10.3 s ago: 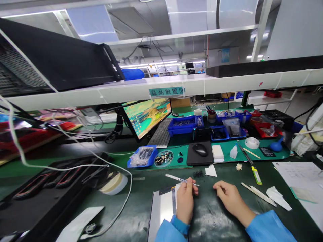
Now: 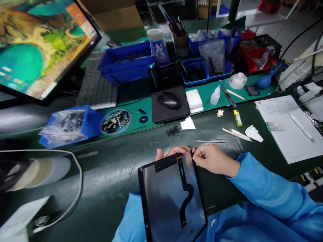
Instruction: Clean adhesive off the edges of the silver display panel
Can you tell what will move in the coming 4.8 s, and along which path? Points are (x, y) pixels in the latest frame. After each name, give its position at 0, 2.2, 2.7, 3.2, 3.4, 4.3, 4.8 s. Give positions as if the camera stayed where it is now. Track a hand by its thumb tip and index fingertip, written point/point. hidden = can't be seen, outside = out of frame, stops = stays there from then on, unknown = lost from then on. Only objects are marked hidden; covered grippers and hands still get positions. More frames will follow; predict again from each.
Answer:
silver display panel with black flex cable: (173, 200) (164, 202) (163, 203) (163, 203) (164, 204) (168, 197) (165, 197)
left hand: (161, 148)/(183, 154) (151, 148)/(170, 158) (150, 147)/(166, 156) (150, 148)/(166, 157) (151, 150)/(169, 159) (156, 147)/(173, 144) (155, 145)/(169, 143)
right hand: (194, 159)/(196, 162) (205, 173)/(205, 175) (215, 194)/(214, 198) (194, 164)/(198, 166) (186, 168)/(192, 171) (196, 160)/(197, 165) (206, 178)/(205, 184)

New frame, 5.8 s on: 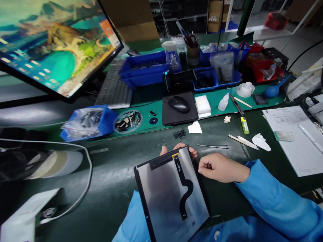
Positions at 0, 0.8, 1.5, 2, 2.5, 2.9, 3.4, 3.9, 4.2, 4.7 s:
right hand: (201, 172)/(204, 176) (200, 167)/(200, 170) (205, 178)/(209, 182) (203, 171)/(205, 177) (201, 176)/(203, 179) (207, 184)/(211, 188) (199, 166)/(198, 169) (204, 178)/(206, 182) (208, 184)/(211, 188) (202, 171)/(202, 175)

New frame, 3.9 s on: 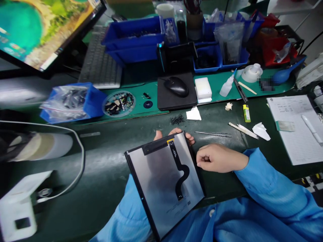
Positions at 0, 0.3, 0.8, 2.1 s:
right hand: (201, 164)/(203, 167) (204, 170)/(208, 173) (199, 158)/(199, 161) (199, 157)/(198, 159)

